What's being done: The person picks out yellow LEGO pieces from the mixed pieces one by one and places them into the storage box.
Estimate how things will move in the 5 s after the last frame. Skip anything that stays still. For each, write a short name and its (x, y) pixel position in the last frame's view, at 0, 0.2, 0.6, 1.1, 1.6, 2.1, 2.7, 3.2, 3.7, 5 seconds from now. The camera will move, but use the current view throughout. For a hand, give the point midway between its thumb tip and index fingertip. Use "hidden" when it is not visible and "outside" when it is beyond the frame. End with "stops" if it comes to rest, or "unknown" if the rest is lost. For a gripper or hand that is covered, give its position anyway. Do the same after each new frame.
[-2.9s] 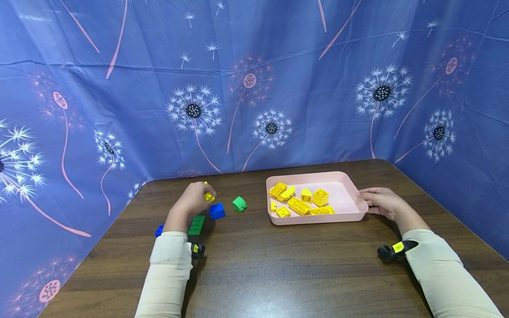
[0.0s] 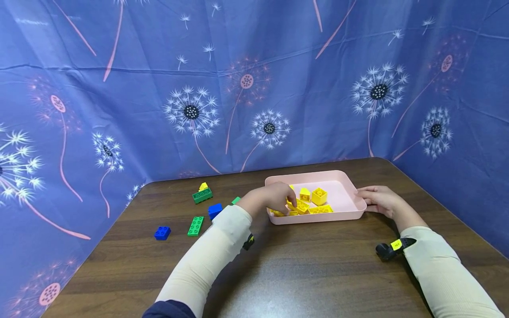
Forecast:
yellow sloped LEGO piece: (204, 186) (204, 186) (204, 186) (204, 186) (204, 186) (204, 186) hidden hidden (200, 182) (267, 191)
left hand: (297, 212) (296, 210) (287, 203) (260, 194) (228, 181) (214, 176) (209, 188) (207, 191) (207, 186) (277, 196)

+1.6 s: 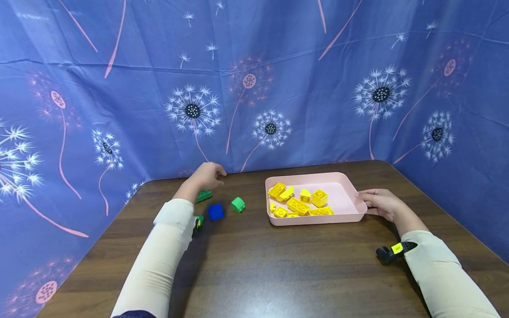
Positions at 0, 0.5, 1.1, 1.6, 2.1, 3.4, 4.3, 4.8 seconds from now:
yellow sloped LEGO piece: (204, 186) (204, 186) hidden hidden (200, 182) (269, 192) (295, 185) (294, 186)
left hand: (228, 181) (215, 176) (209, 188) (207, 190) (207, 186) (278, 197) (302, 203) (298, 201)

